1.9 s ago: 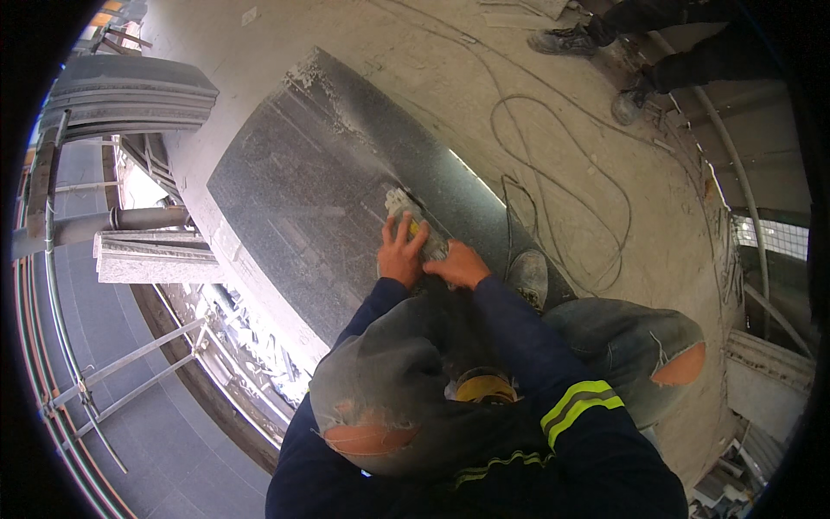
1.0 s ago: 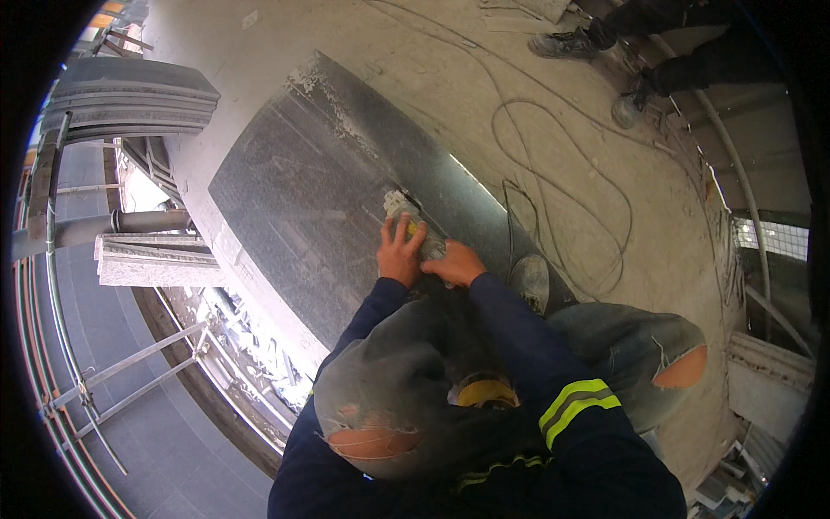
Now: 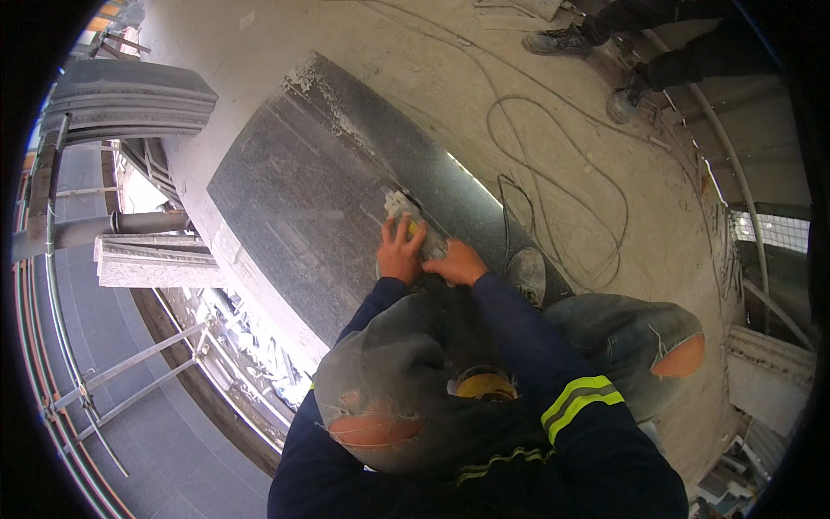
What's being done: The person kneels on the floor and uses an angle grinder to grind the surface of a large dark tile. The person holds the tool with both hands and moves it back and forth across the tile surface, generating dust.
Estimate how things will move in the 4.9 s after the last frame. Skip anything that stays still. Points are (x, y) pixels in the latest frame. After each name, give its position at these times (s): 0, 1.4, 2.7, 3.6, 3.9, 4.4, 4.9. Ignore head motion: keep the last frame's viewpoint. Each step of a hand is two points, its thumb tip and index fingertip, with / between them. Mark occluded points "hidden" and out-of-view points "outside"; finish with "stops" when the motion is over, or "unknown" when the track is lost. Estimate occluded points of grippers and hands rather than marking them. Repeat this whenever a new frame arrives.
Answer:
left hand: (416, 246)/(425, 224) (418, 250)/(428, 229) (419, 250)/(428, 228) (423, 255)/(432, 230) stops
right hand: (426, 268)/(444, 251) (430, 272)/(447, 254) (428, 269)/(450, 252) (433, 275)/(451, 255) (437, 278)/(456, 262) stops

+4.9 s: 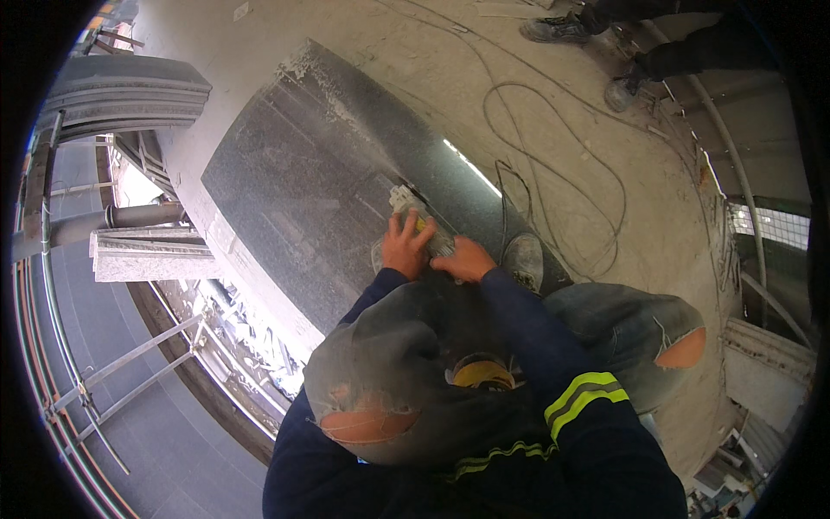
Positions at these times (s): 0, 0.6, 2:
dusty yellow angle grinder: (423, 221) (427, 226) (408, 207)
left hand: (422, 247)/(433, 220) (426, 253)/(437, 225) (409, 232)/(418, 206)
right hand: (435, 265)/(453, 250) (440, 271)/(456, 252) (422, 249)/(438, 235)

